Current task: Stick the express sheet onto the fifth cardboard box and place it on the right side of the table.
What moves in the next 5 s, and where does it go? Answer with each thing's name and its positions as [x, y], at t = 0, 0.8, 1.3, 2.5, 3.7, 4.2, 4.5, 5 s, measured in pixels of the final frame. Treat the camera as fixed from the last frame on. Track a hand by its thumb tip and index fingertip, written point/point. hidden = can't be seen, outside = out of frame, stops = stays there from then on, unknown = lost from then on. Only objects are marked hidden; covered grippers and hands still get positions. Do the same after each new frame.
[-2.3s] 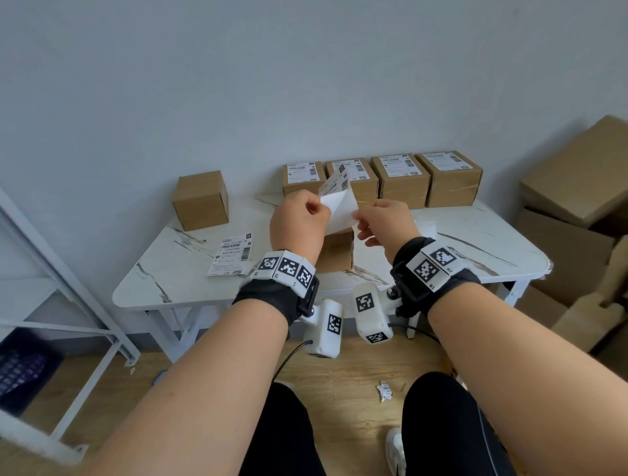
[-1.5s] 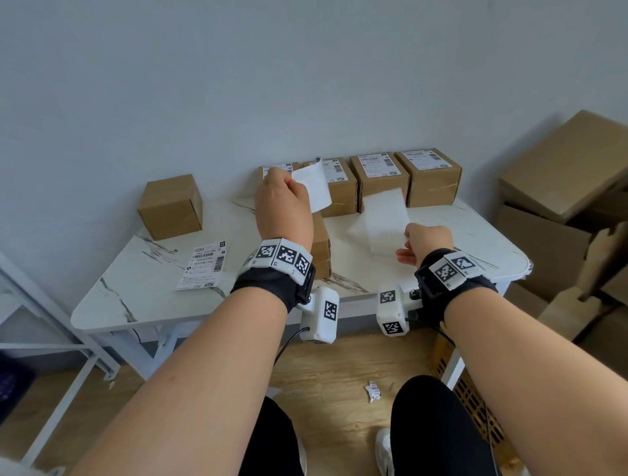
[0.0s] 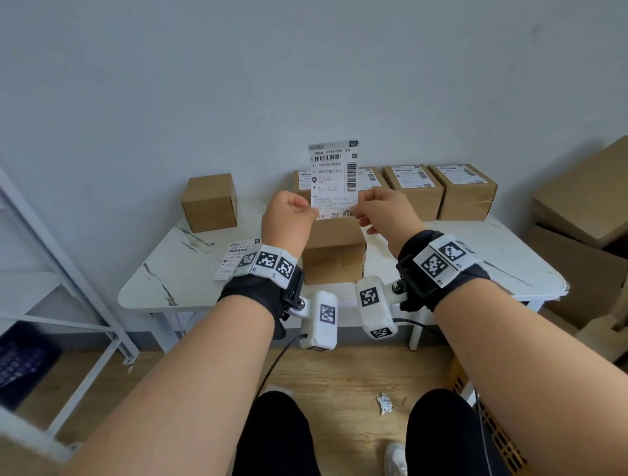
printed express label: [334, 179] [328, 209] [329, 212] [327, 218] [333, 226] stops
left hand: [316, 208]/[308, 202] [313, 232]/[310, 225] [314, 235]/[314, 233] [308, 232]/[328, 226] [320, 207]/[321, 210] [317, 214]/[316, 202] [317, 214]/[315, 202] [313, 211]/[310, 200]
right hand: [356, 211]/[358, 207] [347, 231]/[355, 210] [348, 233]/[356, 212] [348, 233]/[337, 236] [340, 202]/[334, 198] [342, 202]/[341, 195] [340, 207]/[334, 213] [344, 226]/[339, 226]

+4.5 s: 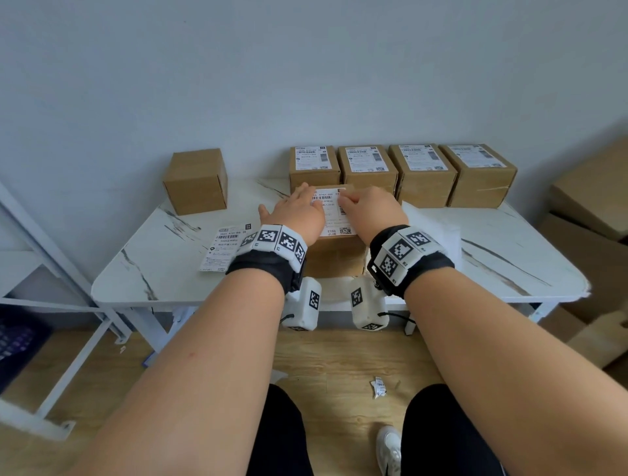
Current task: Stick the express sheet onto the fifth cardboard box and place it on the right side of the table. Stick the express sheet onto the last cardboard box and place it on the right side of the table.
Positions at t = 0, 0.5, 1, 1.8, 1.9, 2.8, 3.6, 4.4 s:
small brown cardboard box: [332, 245] [332, 245] [332, 245] [327, 238] [327, 237] [251, 170] [257, 175] [259, 174]
printed express label: [331, 212] [332, 210] [327, 210] [326, 210] [326, 210] [249, 152] [256, 158] [257, 160]
left hand: [314, 199]/[312, 185] [310, 196]/[307, 182] [313, 214]/[303, 196] [306, 222]/[291, 226] [305, 222]/[292, 236] [220, 162]/[229, 179] [213, 171]/[222, 165] [159, 189]/[167, 193]
right hand: [341, 192]/[334, 198] [345, 215]/[339, 214] [345, 216]/[338, 204] [350, 220]/[367, 212] [349, 220]/[364, 221] [270, 178]/[270, 170] [276, 168]/[271, 152] [213, 186]/[214, 187]

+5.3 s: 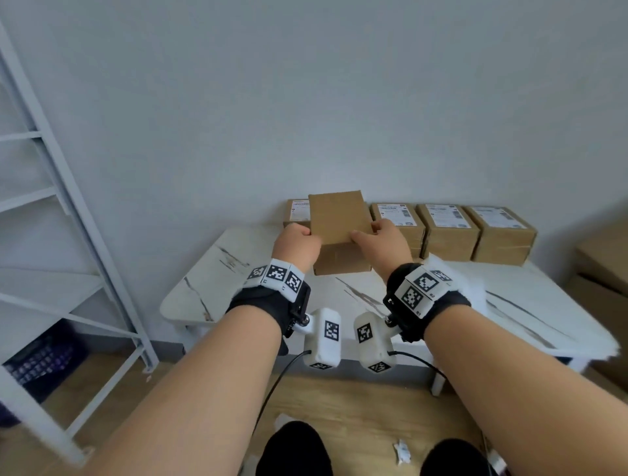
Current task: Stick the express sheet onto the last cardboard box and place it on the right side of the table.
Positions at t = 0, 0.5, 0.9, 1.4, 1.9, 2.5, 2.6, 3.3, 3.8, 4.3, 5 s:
small brown cardboard box: [339, 231] [367, 270] [390, 290] stops
printed express label: [275, 278] [275, 278] [275, 278] [275, 278] [270, 285] [274, 290] [274, 288] [313, 227] [381, 236] [381, 247] [381, 247]
left hand: [319, 242]/[317, 240] [340, 269]/[344, 268] [286, 259]/[299, 257] [247, 289]/[256, 287] [265, 301]/[262, 294] [279, 308]/[268, 302] [280, 309]/[268, 302] [298, 252]/[291, 248] [364, 252]/[370, 241] [378, 261]/[389, 263] [384, 263]/[390, 268]
right hand: [356, 230]/[368, 224] [379, 265]/[391, 260] [362, 239]/[357, 227] [293, 286]/[295, 286] [284, 297]/[299, 296] [299, 296]/[301, 295] [298, 298]/[301, 296] [338, 254]/[338, 260] [398, 265]/[397, 269] [403, 273]/[397, 274] [403, 273]/[398, 276]

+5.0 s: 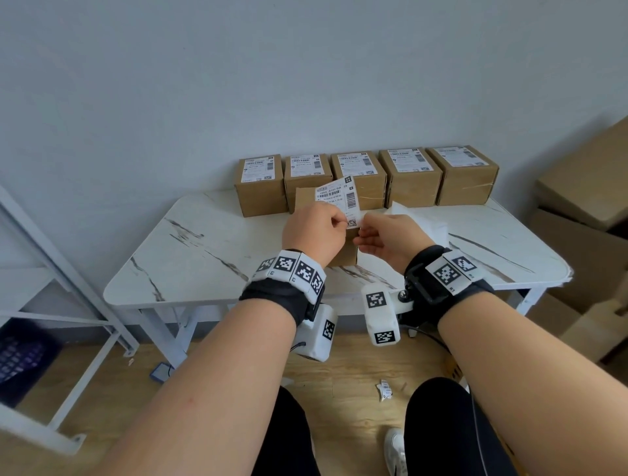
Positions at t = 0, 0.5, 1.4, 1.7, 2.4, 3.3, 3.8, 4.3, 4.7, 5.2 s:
printed express label: [339, 200] [339, 201] [339, 201] [340, 199] [339, 196] [354, 182] [346, 182] [356, 168] [343, 162] [325, 169]
translucent white backing paper: hidden hidden hidden hidden [354, 217] [397, 189] [427, 207] [407, 208] stops
left hand: [340, 216]/[348, 221] [340, 216]/[346, 221] [349, 219]/[348, 222] [356, 219]/[349, 223] [333, 207]/[337, 211] [320, 183]/[328, 184] [312, 176]/[319, 179] [321, 154]/[323, 160] [345, 176]/[345, 176] [302, 180]/[291, 175]
right hand: [362, 225]/[357, 229] [362, 227]/[357, 227] [363, 229]/[357, 228] [363, 230]/[360, 225] [364, 219]/[358, 221] [408, 207]/[403, 210] [442, 232]/[440, 237] [389, 176]/[392, 191] [358, 159]/[365, 173] [343, 183]/[348, 185]

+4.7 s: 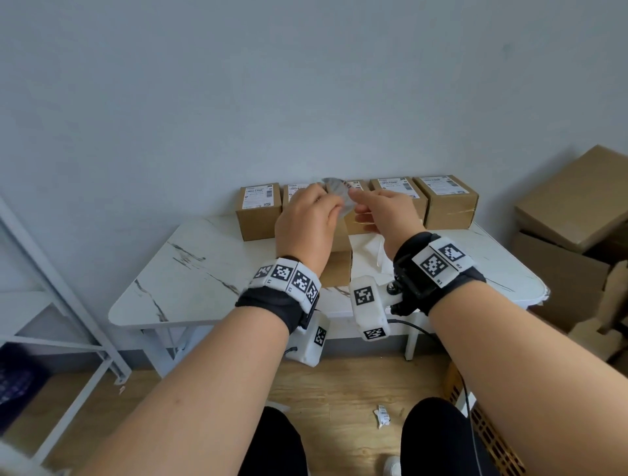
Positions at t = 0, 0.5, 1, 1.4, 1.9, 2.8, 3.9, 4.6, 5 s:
printed express label: [337, 193] [321, 198] [312, 213] [319, 218] [323, 222] [321, 226] [322, 226] [323, 234] [328, 235]
left hand: [338, 205]/[339, 205] [300, 208]/[290, 204] [297, 225]/[289, 219] [306, 235]/[298, 224] [308, 236]/[303, 227] [311, 236]/[315, 237] [311, 237]/[321, 236] [310, 230]/[323, 234] [313, 224]/[323, 212]
right hand: [350, 190]/[356, 202] [337, 211]/[341, 213] [332, 229]/[333, 207] [344, 235]/[346, 216] [346, 239]/[350, 220] [336, 244]/[346, 225] [334, 233]/[327, 230] [332, 218]/[326, 211] [334, 219]/[328, 213]

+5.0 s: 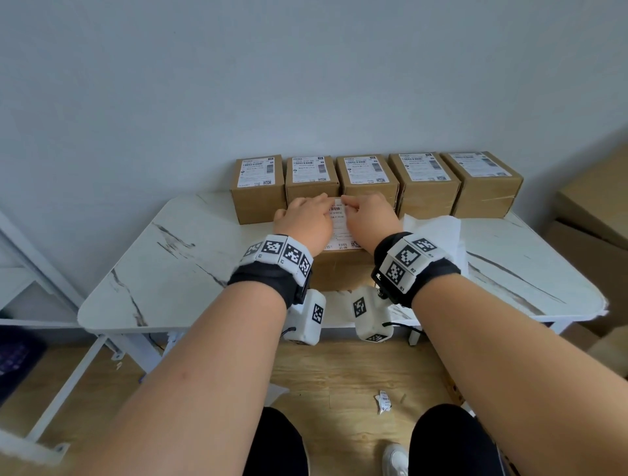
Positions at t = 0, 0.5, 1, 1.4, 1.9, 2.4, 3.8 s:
small brown cardboard box: [341, 257] [341, 257] [341, 257] [341, 257] [338, 255] [339, 251] [193, 212]
printed express label: [339, 224] [340, 223] [341, 222] [337, 221] [336, 222] [335, 223] [189, 193]
left hand: [322, 211]/[334, 194] [326, 213]/[324, 194] [328, 210]/[318, 195] [328, 226]/[332, 217] [313, 232]/[319, 219] [314, 235]/[304, 232] [161, 209]/[167, 223]
right hand: [348, 205]/[340, 196] [363, 214]/[358, 206] [361, 228]/[350, 218] [362, 228]/[350, 216] [343, 235]/[349, 212] [363, 236]/[373, 222] [209, 208]/[218, 207]

